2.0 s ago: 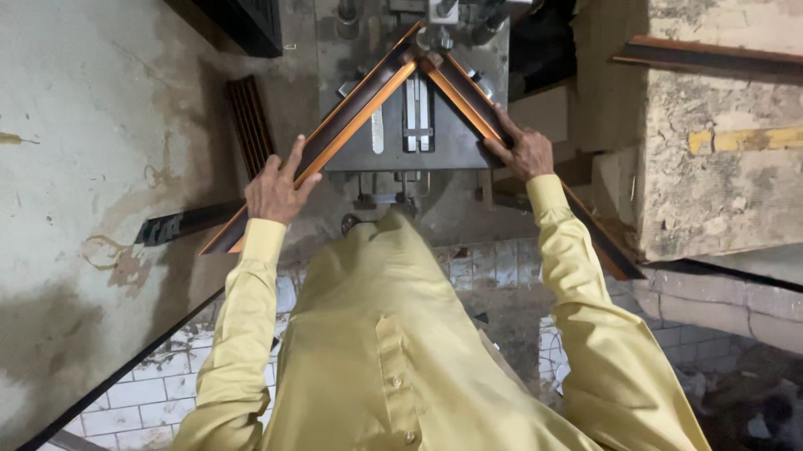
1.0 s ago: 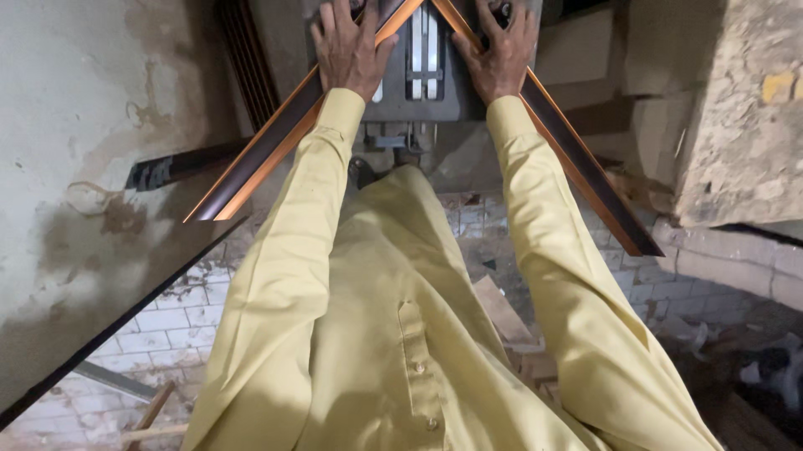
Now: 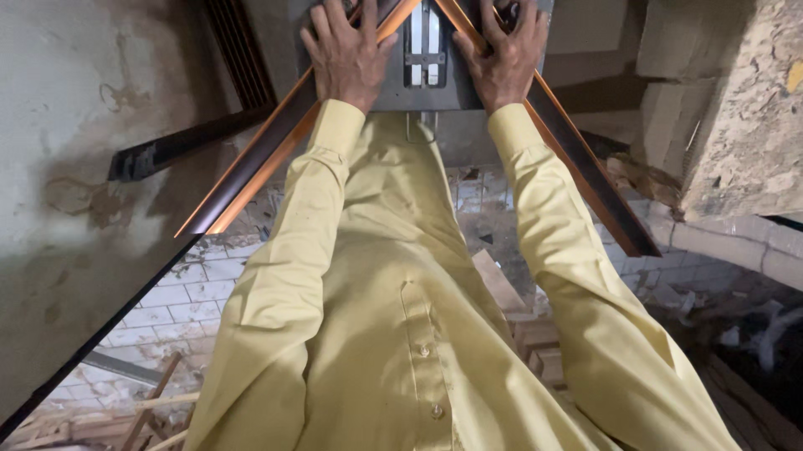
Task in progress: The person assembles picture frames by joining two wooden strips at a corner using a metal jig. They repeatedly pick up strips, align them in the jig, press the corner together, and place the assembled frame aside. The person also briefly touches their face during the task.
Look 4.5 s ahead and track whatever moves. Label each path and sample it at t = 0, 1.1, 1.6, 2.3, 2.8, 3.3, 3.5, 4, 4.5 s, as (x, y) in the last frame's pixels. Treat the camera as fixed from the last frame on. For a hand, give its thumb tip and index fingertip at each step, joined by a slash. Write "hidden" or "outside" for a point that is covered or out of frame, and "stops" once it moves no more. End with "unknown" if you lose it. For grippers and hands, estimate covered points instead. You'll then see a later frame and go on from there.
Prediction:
dark frame strip with orange edge: (289, 125) (297, 113) (297, 115) (288, 85) (303, 70) (303, 71) (303, 69) (300, 82) (314, 76)
dark frame strip with orange edge: (552, 123) (551, 124) (550, 132) (560, 103) (559, 108) (558, 113) (557, 109) (560, 116) (558, 83)
left hand: (393, 32)/outside (389, 44)/(365, 19) (391, 47)/(364, 27) (373, 35)/outside (315, 89)/(270, 62) (316, 94)/(270, 71) (317, 93)/(272, 71) (318, 98)/(275, 73) (290, 151)/(258, 79)
right hand: (462, 40)/outside (451, 43)/(479, 1) (450, 46)/(476, 4) (450, 8)/outside (446, 6)/outside (442, 10)/outside (447, 6)/outside (446, 11)/outside (565, 136)/(602, 92)

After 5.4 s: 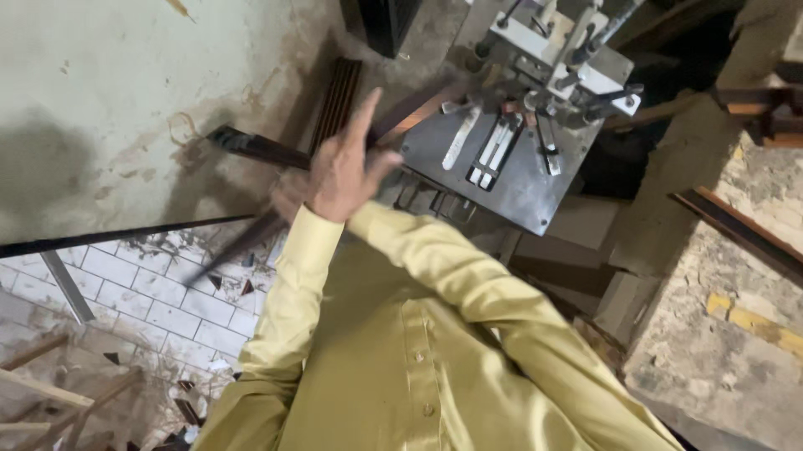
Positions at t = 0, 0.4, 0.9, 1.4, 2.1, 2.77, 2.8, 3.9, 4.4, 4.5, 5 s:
dark frame strip with orange edge: (238, 244) (343, 223) (339, 109) (342, 107) hidden hidden hidden (365, 106) stops
dark frame strip with orange edge: (395, 121) (263, 205) (296, 159) (290, 155) hidden hidden hidden (278, 156) stops
dark frame strip with orange edge: hidden hidden hidden hidden (760, 103) outside outside (391, 189) (395, 142) (392, 141) (380, 148)
dark frame strip with orange edge: (750, 236) (750, 236) (750, 236) (750, 236) (750, 236) outside outside (553, 331) (552, 262) (556, 253) (558, 249)
left hand: (393, 154)/(365, 93) (265, 172)/(248, 177) (302, 146)/(292, 152) (282, 149)/(268, 157) (610, 189)/(653, 153) (754, 75)/(771, 47) (763, 71)/(781, 43) (314, 215)/(337, 176) (353, 174)/(354, 132) (358, 171)/(360, 129) (458, 144)/(471, 108)
right hand: (342, 150)/(331, 142) (402, 258)/(389, 241) (544, 370)/(553, 357) (536, 373)/(545, 358) (690, 214)/(661, 206) (639, 246)/(640, 262) (638, 254)/(641, 267) (519, 306)/(563, 285) (521, 233)/(550, 209) (524, 218)/(555, 194) (510, 171)/(542, 147)

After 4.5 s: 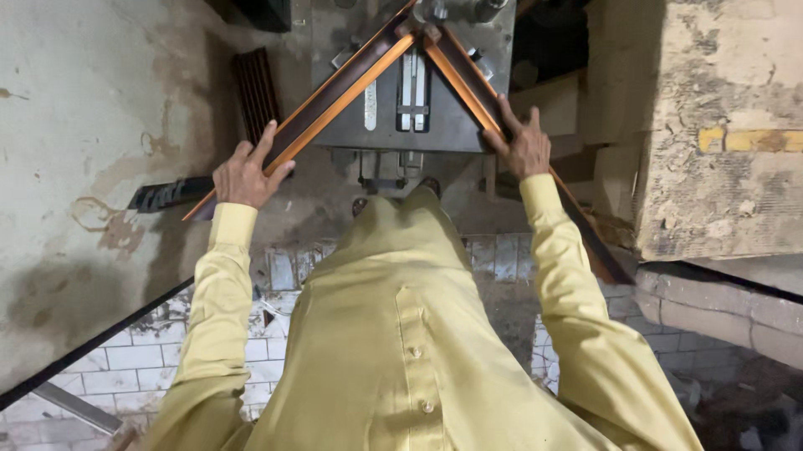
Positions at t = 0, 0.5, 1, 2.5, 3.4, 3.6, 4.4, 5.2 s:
dark frame strip with orange edge: (307, 119) (298, 130) (304, 129) (313, 137) (301, 153) (307, 140) (311, 107) (338, 78)
dark frame strip with orange edge: (527, 153) (525, 154) (529, 162) (519, 179) (514, 146) (496, 106) (537, 144) (533, 137)
left hand: (294, 165)/(273, 121) (380, 88)/(373, 43) (392, 72)/(372, 30) (384, 115)/(375, 96) (402, 83)/(393, 66) (405, 76)/(397, 39) (405, 84)/(374, 38) (354, 126)/(318, 95)
right hand: (484, 132)/(503, 93) (446, 91)/(466, 49) (432, 77)/(458, 50) (431, 118)/(452, 90) (449, 100)/(468, 74) (448, 88)/(472, 59) (444, 76)/(467, 41) (435, 89)/(458, 58)

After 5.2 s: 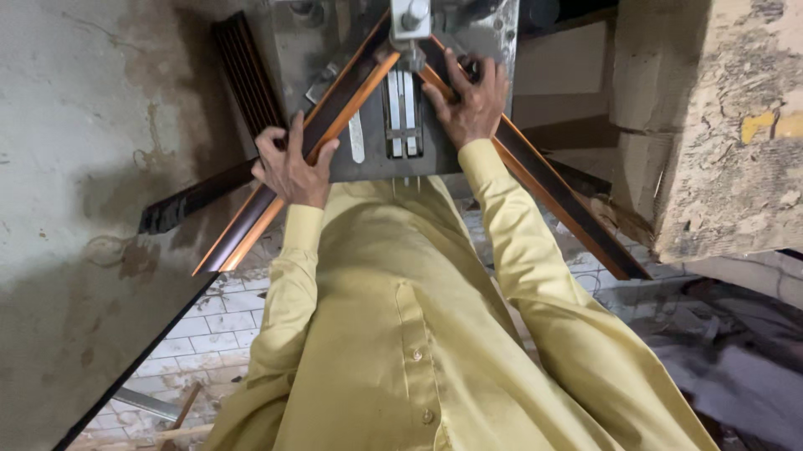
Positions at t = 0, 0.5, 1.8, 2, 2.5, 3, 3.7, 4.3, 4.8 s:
dark frame strip with orange edge: (305, 148) (297, 150) (226, 211) (282, 272) (306, 147) (261, 84) (267, 104) stops
dark frame strip with orange edge: (529, 163) (548, 176) (448, 251) (192, 267) (206, 242) (166, 187) (171, 285) hidden hidden
left hand: (340, 143)/(297, 115) (335, 143)/(295, 115) (294, 271)/(220, 236) (300, 213)/(225, 176) (225, 195)/(221, 206) (205, 171)/(198, 175) (308, 309)/(293, 304) (347, 407)/(337, 408) (295, 446)/(286, 446)
right hand: (424, 89)/(448, 51) (421, 89)/(444, 51) (405, 217)/(404, 207) (266, 252)/(250, 249) (320, 189)/(301, 162) (320, 192)/(305, 161) (247, 251)/(254, 231) outside outside

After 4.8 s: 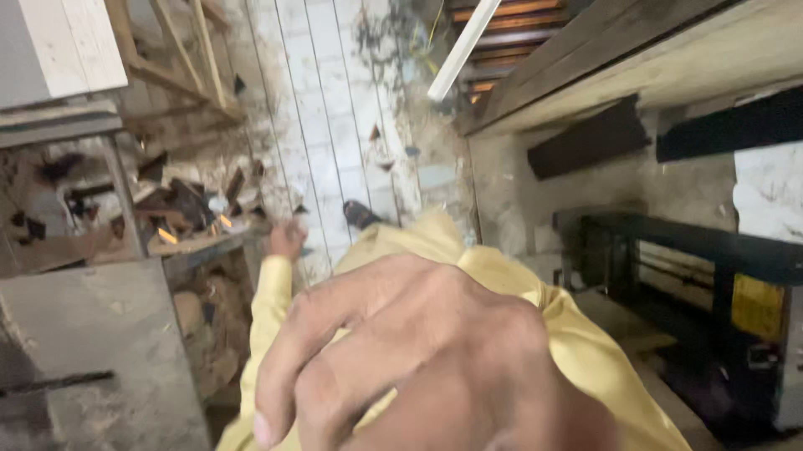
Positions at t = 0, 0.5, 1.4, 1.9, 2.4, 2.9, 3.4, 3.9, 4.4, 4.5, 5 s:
long dark moulding strip: hidden hidden hidden hidden (508, 15) (507, 39) (509, 33) (507, 61) (493, 61) stops
bundle of dark moulding strips: hidden hidden outside outside outside (502, 6) (504, 8) (500, 5) (492, 7) stops
left hand: (314, 226)/(302, 210) (291, 142)/(285, 127) outside outside (473, 32)/outside (465, 47)/(478, 11) (464, 49)/(477, 12) (465, 48)/(478, 9) (465, 48)/(477, 12) stops
right hand: outside outside outside outside/(451, 12) (480, 23)/(499, 28) (478, 45)/(490, 48) (477, 31)/(493, 49) (494, 61)/(508, 74) (482, 60)/(483, 72) (477, 41)/(475, 51) (466, 21)/(478, 43)

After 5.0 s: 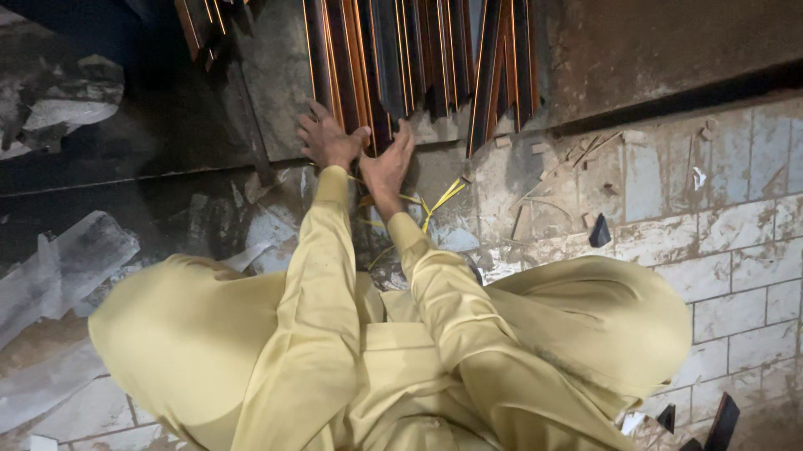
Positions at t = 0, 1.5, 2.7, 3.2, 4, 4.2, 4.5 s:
bundle of dark moulding strips: (349, 69) (333, 81) (323, 114) (270, 131) hidden hidden hidden
left hand: (368, 133)/(301, 96) (344, 152)/(299, 133) (352, 185)/(331, 157) (374, 249)/(332, 210) outside outside unknown
right hand: (352, 125)/(407, 96) (350, 137)/(366, 102) (330, 170)/(339, 158) (330, 239)/(340, 202) outside outside unknown

